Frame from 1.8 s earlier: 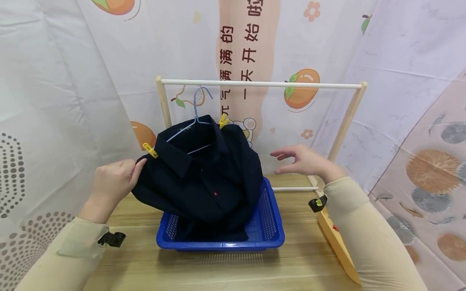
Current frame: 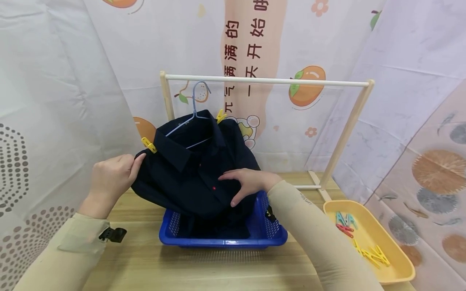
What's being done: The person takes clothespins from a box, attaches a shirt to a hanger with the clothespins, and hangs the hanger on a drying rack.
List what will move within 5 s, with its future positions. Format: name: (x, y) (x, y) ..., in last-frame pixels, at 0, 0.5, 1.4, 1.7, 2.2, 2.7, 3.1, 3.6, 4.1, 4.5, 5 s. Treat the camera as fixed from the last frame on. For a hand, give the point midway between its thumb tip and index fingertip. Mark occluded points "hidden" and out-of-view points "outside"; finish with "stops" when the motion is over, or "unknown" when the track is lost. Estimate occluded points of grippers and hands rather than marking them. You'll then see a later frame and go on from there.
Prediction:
right hand: (223, 193) (224, 209) (215, 216) (214, 224) (213, 227) (218, 228) (221, 229) (222, 229) (222, 228) (227, 228) (226, 221)

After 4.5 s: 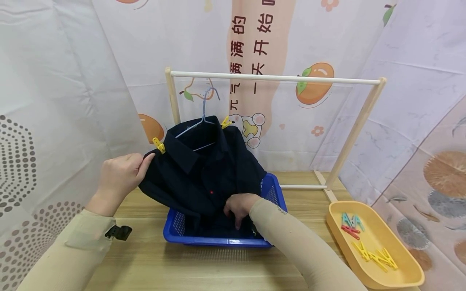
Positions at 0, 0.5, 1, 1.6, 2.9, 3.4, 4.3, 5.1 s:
right hand: (231, 227) (230, 220) (228, 227) (236, 230) (222, 220) (224, 228) (234, 222) (241, 201)

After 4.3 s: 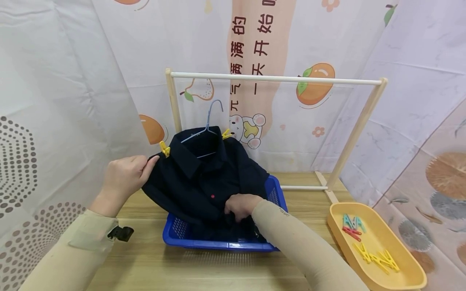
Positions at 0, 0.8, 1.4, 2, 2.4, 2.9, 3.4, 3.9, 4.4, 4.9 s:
right hand: (234, 223) (241, 202) (234, 216) (235, 228) (232, 219) (232, 217) (220, 229) (221, 228) (217, 224) (217, 235)

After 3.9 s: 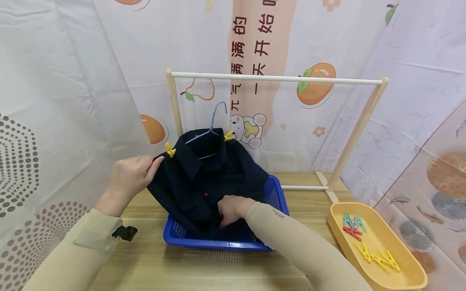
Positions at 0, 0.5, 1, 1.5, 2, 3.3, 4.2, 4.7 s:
dark navy shirt pinned to a blue hanger: (208, 184) (208, 183) (208, 184) (209, 183) (209, 182) (212, 176) (221, 172) (231, 170)
left hand: (148, 169) (148, 168) (148, 168) (148, 169) (147, 170) (146, 171) (151, 173) (157, 171)
right hand: (222, 228) (217, 223) (218, 235) (223, 225) (228, 215) (241, 195) (257, 185) (270, 177)

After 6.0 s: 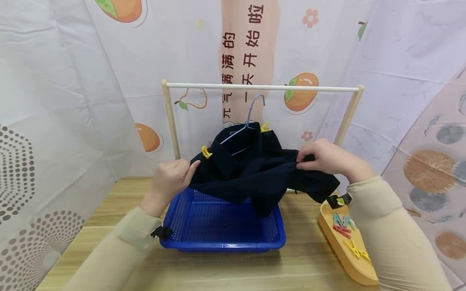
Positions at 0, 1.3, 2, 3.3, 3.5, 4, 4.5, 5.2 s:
dark navy shirt pinned to a blue hanger: (258, 168) (294, 171) (294, 174) (283, 179) stops
left hand: (188, 172) (225, 169) (230, 168) stops
right hand: (298, 167) (338, 169) (330, 176) (297, 202) (294, 205) (294, 209) (298, 203) (309, 176)

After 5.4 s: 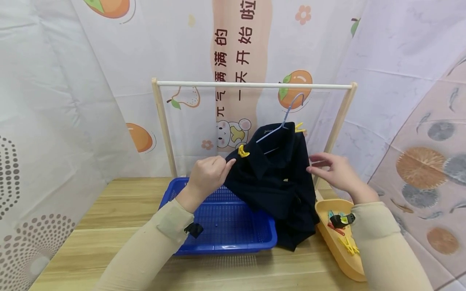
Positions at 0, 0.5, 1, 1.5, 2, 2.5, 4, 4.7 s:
dark navy shirt pinned to a blue hanger: (277, 180) (276, 180) (275, 180) (277, 179) (276, 179) (278, 176) (282, 168) (285, 176)
left hand: (225, 169) (224, 169) (225, 168) (227, 168) (226, 168) (228, 163) (246, 133) (255, 147)
right hand: (309, 164) (330, 137) (343, 126) (336, 136) (333, 140) stops

